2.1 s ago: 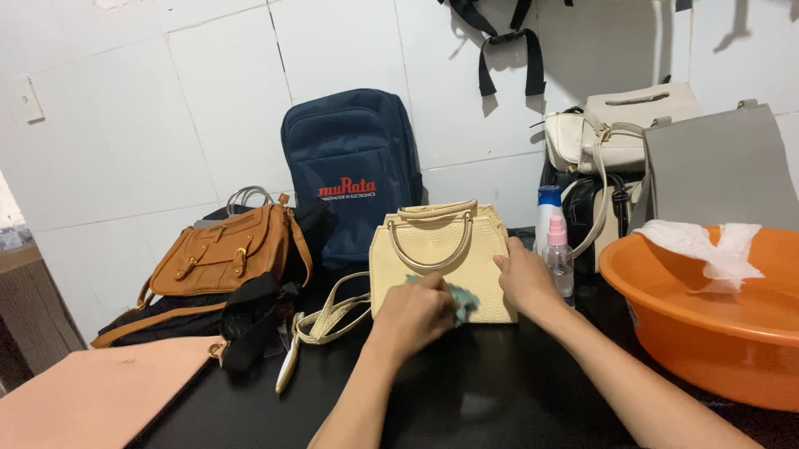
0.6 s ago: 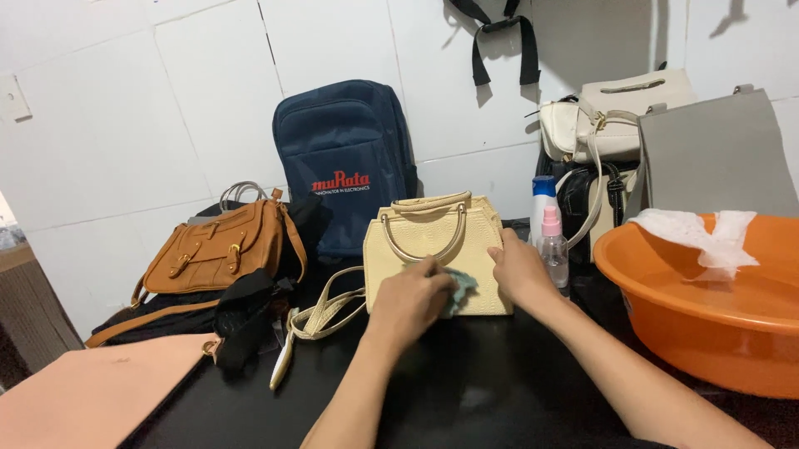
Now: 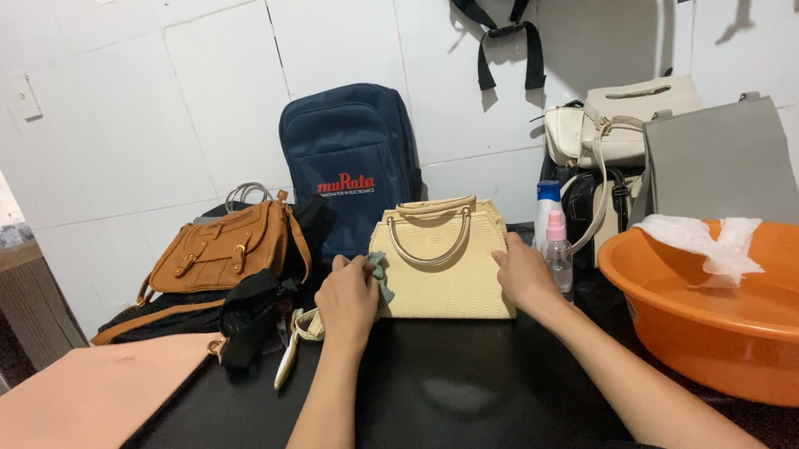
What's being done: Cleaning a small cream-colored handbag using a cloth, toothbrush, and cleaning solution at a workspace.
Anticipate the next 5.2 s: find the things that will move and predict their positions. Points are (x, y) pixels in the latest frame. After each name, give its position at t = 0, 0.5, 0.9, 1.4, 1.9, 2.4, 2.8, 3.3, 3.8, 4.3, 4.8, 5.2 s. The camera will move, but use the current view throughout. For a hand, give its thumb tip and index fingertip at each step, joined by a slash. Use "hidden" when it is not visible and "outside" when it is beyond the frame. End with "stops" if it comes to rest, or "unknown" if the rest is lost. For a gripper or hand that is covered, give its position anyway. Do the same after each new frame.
green cleaning cloth: (378, 274) (389, 315) (405, 313) (474, 283) (458, 279) (409, 220) (419, 193) (330, 279) (339, 343) stops
white bottle with blue cap: (546, 217) (546, 217) (546, 217) (546, 217) (546, 217) (546, 217) (546, 217) (546, 217) (546, 217) (546, 217) (545, 217) (547, 167)
left hand: (365, 278)/(369, 272) (382, 299)/(375, 302) (410, 306)/(395, 311) (478, 304)/(477, 297) (436, 290)/(442, 288) (387, 218)/(396, 208) (398, 195)/(413, 187) (332, 259)/(333, 263) (355, 249)/(362, 247) (460, 222)/(463, 208) (487, 214)/(485, 201) (518, 189)/(504, 166)
right hand: (494, 253)/(501, 243) (495, 254)/(502, 245) (496, 255)/(502, 245) (496, 253)/(503, 244) (495, 254)/(500, 244) (496, 253)/(502, 245) (497, 255)/(500, 251) (493, 259)/(503, 231) (499, 218)/(493, 207) (529, 191)/(553, 184) (526, 196)/(551, 188) (522, 130)/(547, 122)

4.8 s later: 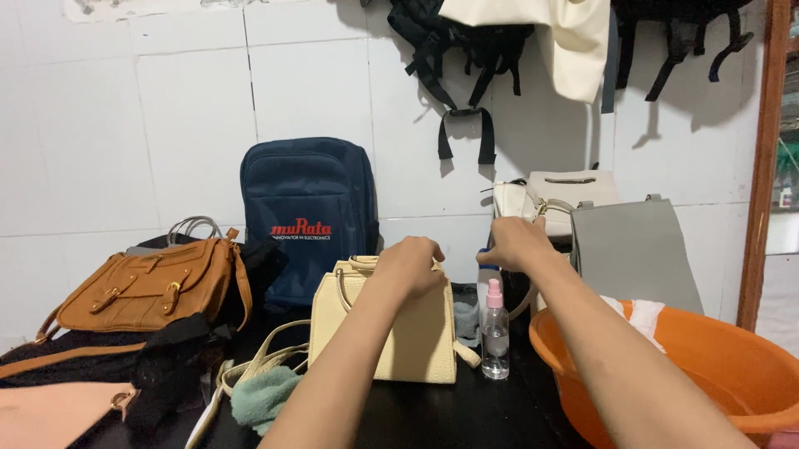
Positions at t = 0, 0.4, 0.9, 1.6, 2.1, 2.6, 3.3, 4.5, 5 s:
white bottle with blue cap: (487, 287) (488, 247) (586, 188) (620, 294) (629, 280) (622, 249) (600, 266) (602, 276) (573, 306)
left hand: (439, 274)/(438, 261) (468, 255)/(457, 232) (574, 228)/(547, 208) (553, 274)/(578, 265) (558, 305)/(536, 272) (554, 294)/(513, 258) (547, 307)/(510, 276) (537, 308)/(513, 271) (520, 311)/(532, 268)
right hand: (476, 260)/(498, 255) (475, 201)/(496, 197) (566, 115)/(562, 117) (670, 288)/(661, 279) (644, 296)/(634, 284) (593, 227)/(592, 226) (625, 250)/(617, 248) (600, 286)/(600, 253) (632, 273)/(602, 263)

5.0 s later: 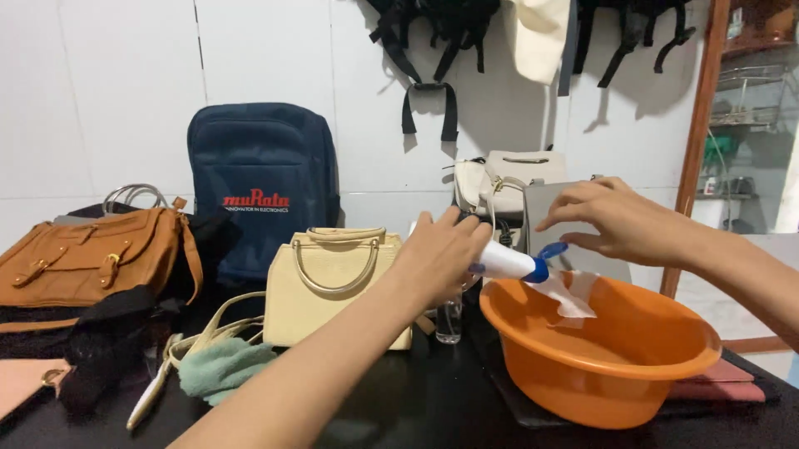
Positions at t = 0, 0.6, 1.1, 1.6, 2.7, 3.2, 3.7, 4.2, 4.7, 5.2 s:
white bottle with blue cap: (494, 259) (474, 235) (517, 256) (536, 265) (559, 272) (590, 296) (521, 284) (534, 255) (526, 246) (520, 246)
left hand: (467, 278)/(479, 239) (454, 263)/(454, 226) (489, 276)/(497, 242) (496, 285)/(514, 245) (527, 296)/(545, 250) (570, 322)/(582, 272) (485, 283)/(509, 255) (538, 290)/(511, 258) (529, 279)/(503, 240) (528, 282)/(499, 251)
right hand: (565, 244)/(541, 235) (585, 217)/(560, 204) (592, 208)/(564, 195) (609, 222)/(578, 200) (595, 200)/(561, 181) (599, 209)/(568, 191) (625, 226)/(592, 210) (630, 213)/(589, 210) (602, 204)/(561, 196) (623, 191)/(559, 186)

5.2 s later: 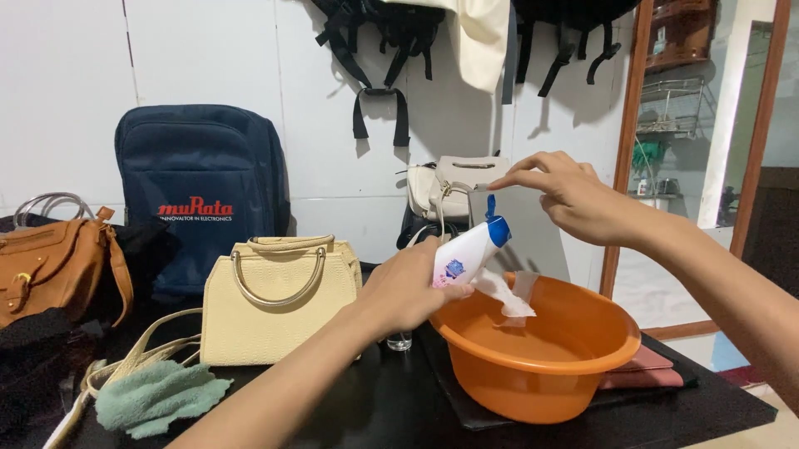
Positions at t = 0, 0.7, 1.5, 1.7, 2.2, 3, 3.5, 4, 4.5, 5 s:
white bottle with blue cap: (463, 254) (477, 264) (477, 242) (460, 214) (135, 210) (58, 295) (39, 292) (117, 303) (145, 297) (130, 301)
beige and white toothbrush: (71, 417) (71, 417) (71, 417) (71, 417) (71, 417) (71, 417) (152, 316) (241, 207) (512, 222) (532, 272)
left hand: (471, 290)/(445, 259) (477, 297)/(455, 261) (480, 271)/(453, 245) (474, 249)/(448, 228) (176, 216)/(118, 206) (104, 291)/(41, 289) (72, 287)/(39, 280) (137, 299)/(115, 288) (171, 304)/(129, 292) (187, 231)/(164, 206)
right hand: (555, 199)/(499, 195) (557, 198)/(527, 221) (556, 234)/(509, 219) (545, 198)/(500, 183) (445, 227)/(431, 223) (183, 323)/(166, 332) outside/(71, 441) (235, 208)/(248, 192) (509, 196)/(528, 195) (520, 243)/(523, 254)

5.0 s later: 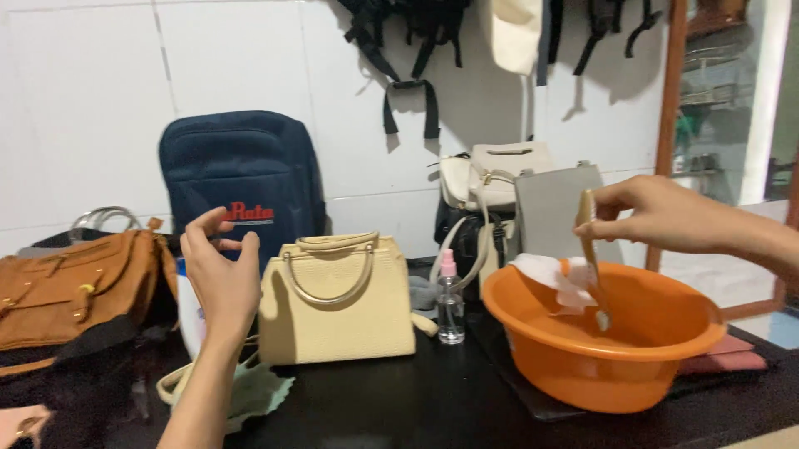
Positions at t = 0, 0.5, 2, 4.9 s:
beige and white toothbrush: (592, 259) (592, 268) (606, 274) (596, 297)
left hand: (245, 237)/(222, 214) (251, 266)/(258, 261) (263, 266)/(272, 267) (211, 335)/(210, 285)
right hand: (577, 230)/(579, 242) (587, 252)/(594, 264) (594, 252)/(611, 270) (607, 269)/(611, 286)

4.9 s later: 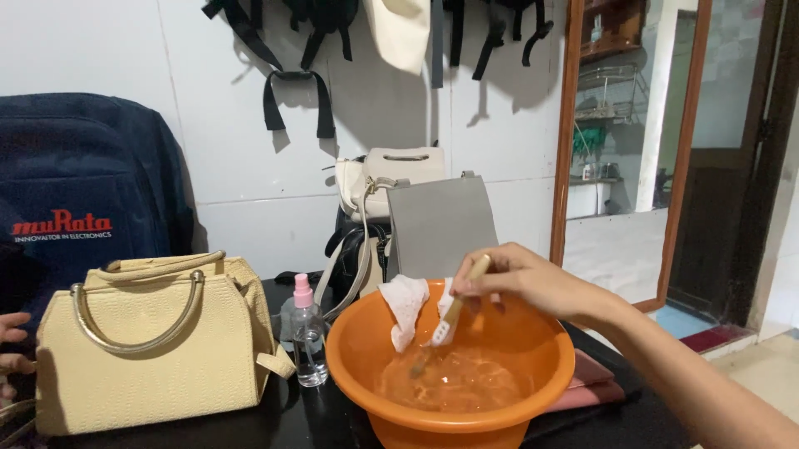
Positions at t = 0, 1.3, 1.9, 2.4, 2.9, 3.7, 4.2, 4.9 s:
beige and white toothbrush: (449, 318) (487, 263) (474, 280) (477, 299) (416, 336) (445, 331) (410, 323) (493, 259)
left hand: (25, 375)/(30, 309) (51, 317)/(75, 312) (56, 315)/(79, 310) (55, 318)/(78, 312) (50, 315)/(74, 312) (25, 315)/(59, 312) (34, 317)/(66, 314) (35, 315)/(66, 312)
right hand: (462, 286)/(465, 305) (499, 229)/(501, 253) (479, 250)/(480, 269) (473, 267)/(481, 292) (409, 307)/(433, 325) (439, 296)/(455, 322) (404, 308)/(403, 330) (491, 225)/(497, 244)

